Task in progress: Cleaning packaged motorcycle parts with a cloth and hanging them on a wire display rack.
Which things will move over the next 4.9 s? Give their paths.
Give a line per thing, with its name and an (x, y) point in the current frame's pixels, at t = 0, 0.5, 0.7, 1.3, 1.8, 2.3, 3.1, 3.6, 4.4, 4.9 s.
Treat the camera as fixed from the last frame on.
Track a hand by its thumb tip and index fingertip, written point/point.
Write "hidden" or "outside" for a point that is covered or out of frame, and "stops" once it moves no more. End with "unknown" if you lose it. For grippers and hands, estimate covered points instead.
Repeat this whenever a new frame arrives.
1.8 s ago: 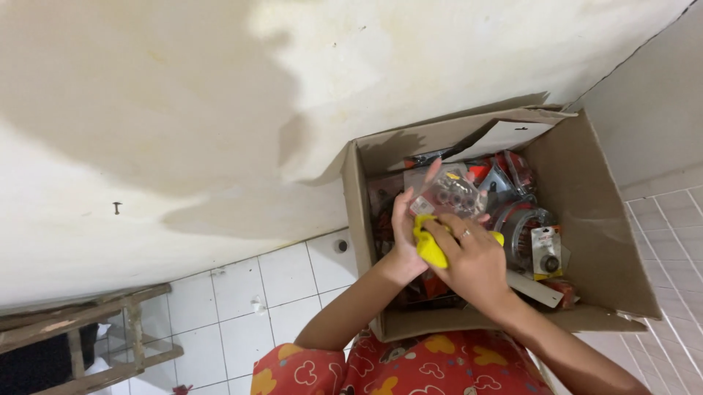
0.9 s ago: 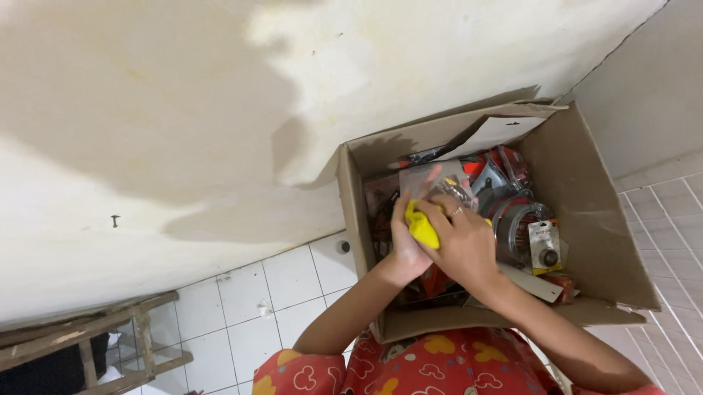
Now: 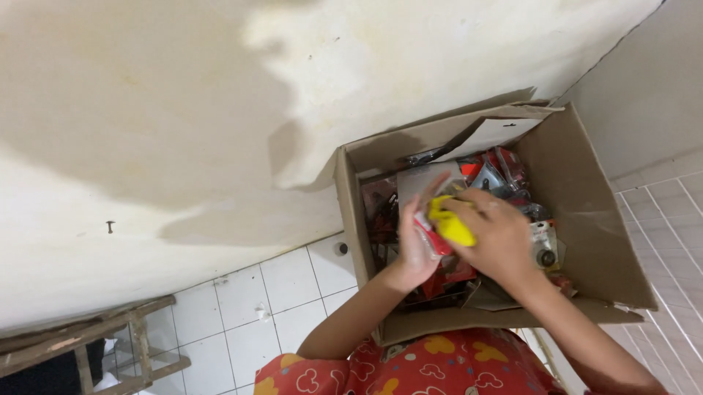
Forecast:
yellow cleaning cloth: (453, 224) (446, 226) (475, 213) (464, 201) (498, 206) (507, 221) (463, 242) (500, 207) (470, 202) (440, 201)
red blister pack of rollers: (437, 225) (442, 228) (433, 211) (445, 229) (439, 207) (440, 215) (416, 206) (420, 204) (433, 218) (432, 218)
left hand: (413, 193)/(442, 171) (422, 192)/(457, 175) (393, 185)/(431, 161) (419, 197)/(447, 200) (410, 186)/(432, 162) (409, 186)/(432, 175) (393, 185)/(414, 174) (373, 187)/(410, 166) (403, 183)/(428, 188) (406, 183)/(429, 186)
right hand: (443, 226)/(446, 204) (436, 228)/(440, 207) (462, 213)/(470, 193) (447, 202)/(451, 186) (477, 200)/(487, 192) (472, 226)/(468, 187) (454, 248)/(447, 225) (484, 194)/(489, 178) (452, 194)/(459, 173) (433, 210)/(434, 181)

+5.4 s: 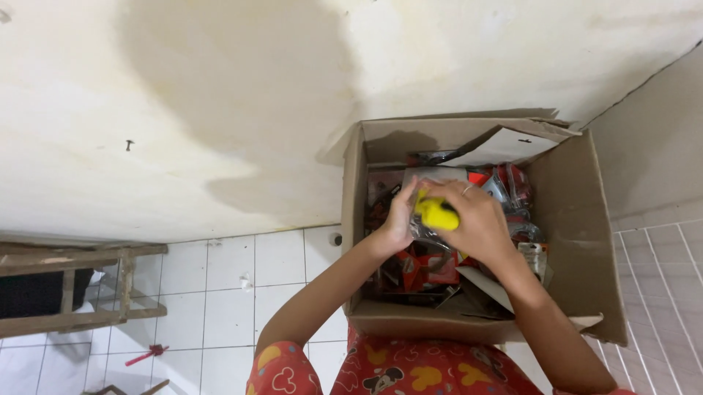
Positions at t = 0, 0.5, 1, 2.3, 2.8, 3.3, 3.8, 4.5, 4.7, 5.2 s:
yellow cleaning cloth: (438, 214) (439, 220) (451, 216) (439, 212) (442, 237) (457, 205) (462, 202) (461, 232) (480, 207) (483, 195)
red blister pack of rollers: (429, 218) (428, 204) (434, 205) (430, 210) (436, 201) (443, 222) (446, 223) (437, 200) (447, 202) (450, 196)
left hand: (412, 174)/(436, 185) (423, 167)/(445, 170) (417, 166)/(430, 171) (416, 172)/(434, 175) (416, 166)/(432, 168) (427, 180)/(448, 187) (431, 181)/(448, 187) (416, 163)/(445, 167) (419, 174)/(447, 179) (420, 169)/(450, 174)
right hand: (428, 219)/(426, 193) (433, 229)/(426, 202) (445, 229)/(440, 195) (437, 224)/(432, 194) (439, 243)/(427, 222) (451, 215)/(447, 187) (457, 214)/(455, 186) (457, 243)/(443, 219) (472, 219)/(473, 183) (474, 193)/(488, 169)

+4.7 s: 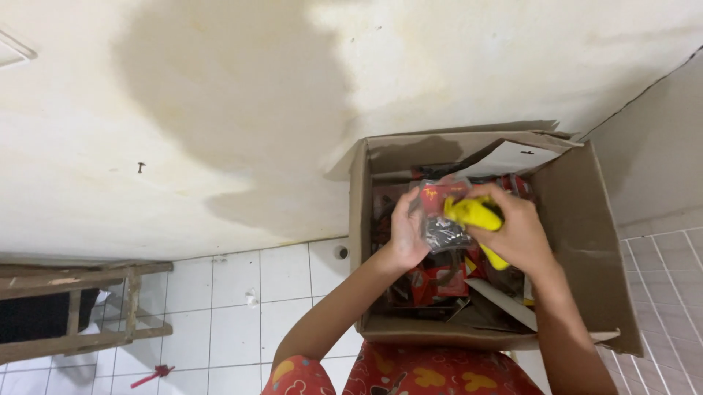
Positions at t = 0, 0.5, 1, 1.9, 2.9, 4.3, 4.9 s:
yellow cleaning cloth: (477, 218) (479, 207) (485, 205) (516, 189) (453, 243) (479, 236) (473, 245)
red blister pack of rollers: (444, 215) (447, 208) (448, 206) (457, 205) (440, 198) (440, 196) (436, 190)
left hand: (415, 189)/(443, 192) (415, 184)/(445, 187) (426, 191)/(443, 191) (429, 178)/(458, 178) (405, 171)/(455, 182) (397, 170)/(433, 167) (405, 165)/(437, 146)
right hand: (470, 231)/(468, 195) (469, 206)/(481, 181) (471, 201)/(484, 179) (506, 179)/(519, 158) (442, 248)/(452, 227) (464, 226)/(486, 208) (463, 241)/(479, 220)

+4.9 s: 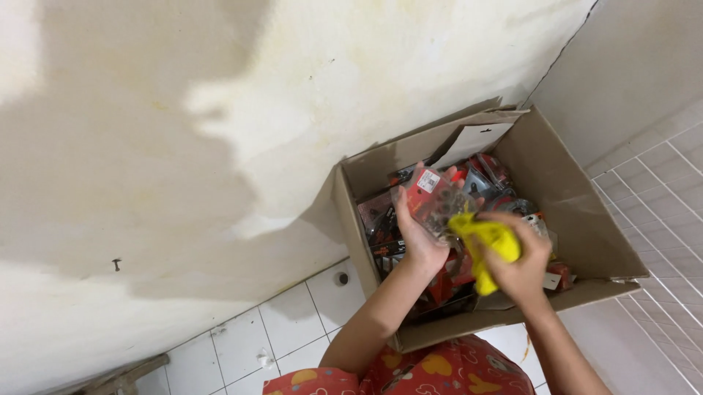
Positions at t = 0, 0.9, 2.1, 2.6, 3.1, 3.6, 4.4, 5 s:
yellow cleaning cloth: (487, 242) (446, 255) (458, 212) (443, 199) (459, 233) (462, 176) (459, 209) (464, 272)
red blister pack of rollers: (435, 202) (441, 200) (444, 223) (445, 220) (432, 201) (442, 212) (431, 213) (416, 212)
left hand: (399, 187)/(421, 161) (390, 185)/(448, 170) (419, 183)/(452, 193) (413, 177)/(453, 183) (385, 186)/(422, 163) (420, 182)/(448, 184) (410, 183)/(445, 193) (379, 184)/(421, 168)
right hand: (476, 241)/(484, 218) (433, 258)/(434, 240) (431, 209)/(438, 217) (435, 186)/(436, 190) (445, 217)/(454, 212) (443, 161)/(454, 169) (414, 220)/(423, 221) (445, 254)/(449, 256)

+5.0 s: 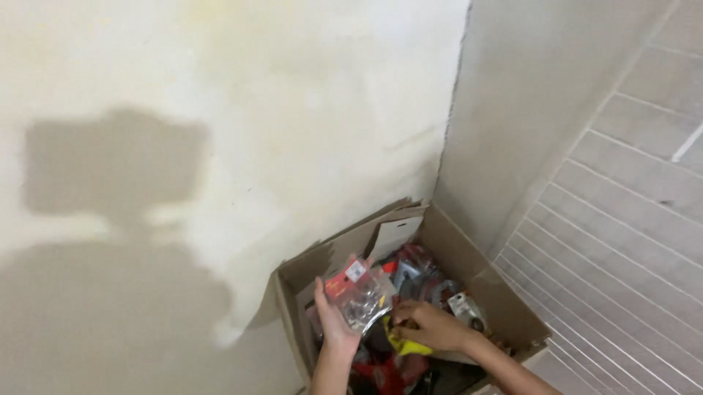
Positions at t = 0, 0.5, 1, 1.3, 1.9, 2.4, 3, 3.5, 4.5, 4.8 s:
yellow cleaning cloth: (408, 341) hidden hidden hidden (464, 371) stops
red blister pack of rollers: (359, 295) (400, 298) outside outside hidden hidden hidden outside hidden hidden
right hand: (397, 329)/(402, 330) (419, 317)/(413, 313) outside outside unknown

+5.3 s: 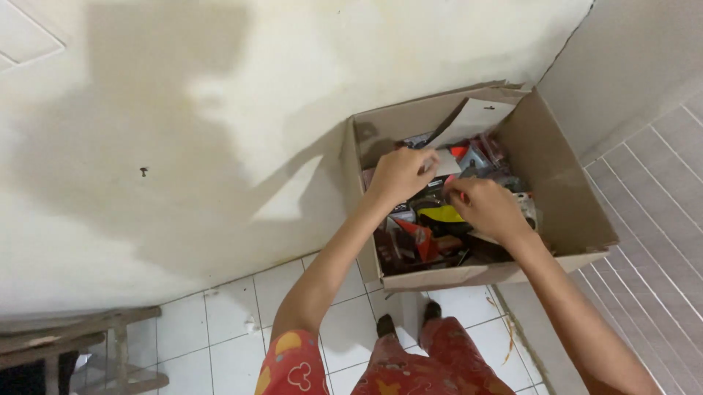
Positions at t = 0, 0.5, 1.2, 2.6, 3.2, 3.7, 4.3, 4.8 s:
yellow cleaning cloth: (442, 214) (425, 199) (478, 235) (453, 121) (449, 147) (448, 135) (446, 150) (444, 133)
red blister pack of rollers: (415, 240) (415, 240) (406, 235) (436, 185) (432, 186) (431, 183) (432, 189) (428, 190)
left hand: (431, 167)/(434, 163) (398, 200)/(404, 198) (423, 206)/(423, 205) (411, 148)/(442, 149) (413, 139)/(445, 140) (400, 143)/(434, 139) (407, 146)/(436, 144) (404, 148)/(430, 144)
right hand: (455, 197)/(450, 190) (448, 208)/(424, 200) (441, 200)/(455, 217) (451, 141)/(438, 122) (428, 171)/(427, 166) (440, 155)/(431, 134) (432, 168)/(422, 159) (417, 161)/(414, 150)

